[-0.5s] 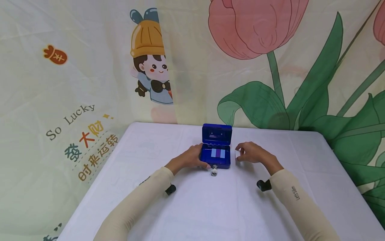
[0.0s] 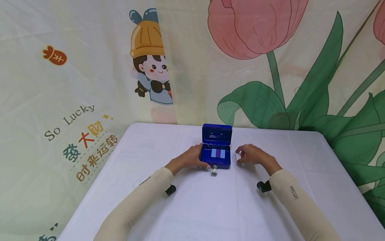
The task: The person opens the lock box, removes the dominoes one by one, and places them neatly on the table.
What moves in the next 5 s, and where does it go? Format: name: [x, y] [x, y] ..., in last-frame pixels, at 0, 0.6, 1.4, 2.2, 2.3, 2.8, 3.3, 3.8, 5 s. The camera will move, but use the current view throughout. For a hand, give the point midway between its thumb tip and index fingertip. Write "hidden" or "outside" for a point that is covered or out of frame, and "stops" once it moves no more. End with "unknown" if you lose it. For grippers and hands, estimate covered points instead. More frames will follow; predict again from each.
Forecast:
right hand: [226, 157] [225, 158] [225, 159] [225, 159] [225, 159] [225, 159] [225, 159] [225, 157] [216, 150]

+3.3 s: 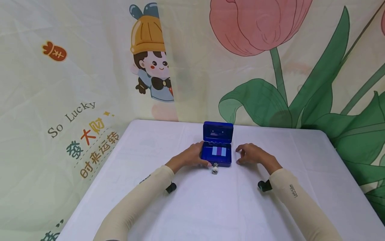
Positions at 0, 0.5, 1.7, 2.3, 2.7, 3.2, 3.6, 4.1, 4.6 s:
light blue domino: [215, 151] [215, 151] [215, 151] [215, 151] [215, 150] [214, 150] [213, 151] [207, 153] [205, 153]
right hand: [226, 157] [226, 156] [217, 148] [207, 150] [205, 151] [204, 151] [202, 153] [197, 154] [195, 154]

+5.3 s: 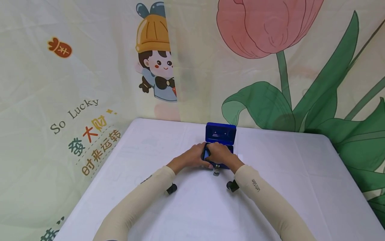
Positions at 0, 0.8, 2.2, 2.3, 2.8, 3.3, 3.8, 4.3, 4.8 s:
light blue domino: [206, 154] [206, 154] [207, 153] [207, 153] [208, 153] [213, 152] [217, 151] [221, 151] [224, 150]
right hand: [195, 154] [196, 154] [196, 152] [197, 153] [197, 152] [201, 151] [205, 149] [209, 149] [211, 149]

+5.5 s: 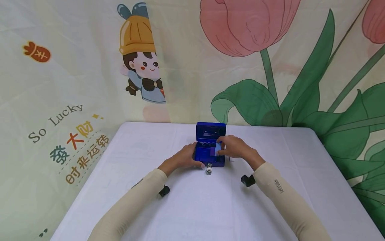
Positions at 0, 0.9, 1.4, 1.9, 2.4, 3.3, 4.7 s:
light blue domino: [218, 148] [226, 147] [231, 148] [236, 150] [239, 152] [239, 156] [239, 156]
right hand: [207, 148] [214, 148] [219, 149] [224, 151] [226, 154] stops

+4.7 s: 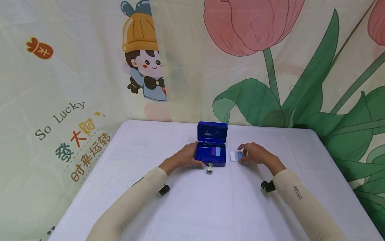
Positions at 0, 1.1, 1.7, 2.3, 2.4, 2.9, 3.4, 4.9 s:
light blue domino: [218, 151] [218, 151] [217, 151] [215, 151] [214, 152] [209, 152] [204, 154] [203, 154]
purple domino: [214, 151] [214, 151] [214, 151] [210, 152] [210, 152] [205, 153] [199, 154] [199, 154]
right hand: [227, 155] [208, 150] [205, 152] [203, 153] [203, 153] [197, 155] [192, 154] [192, 154]

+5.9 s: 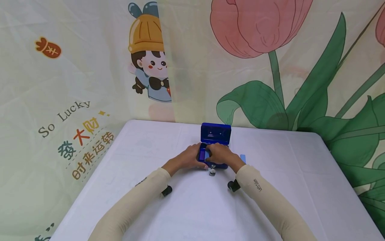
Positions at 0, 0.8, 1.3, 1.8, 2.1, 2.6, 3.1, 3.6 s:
light blue domino: [207, 155] [210, 154] [213, 153] [215, 153] [217, 152] [218, 152] [220, 152] [223, 151]
right hand: [195, 155] [198, 154] [201, 153] [203, 152] [205, 152] [207, 152] [208, 151] [211, 151]

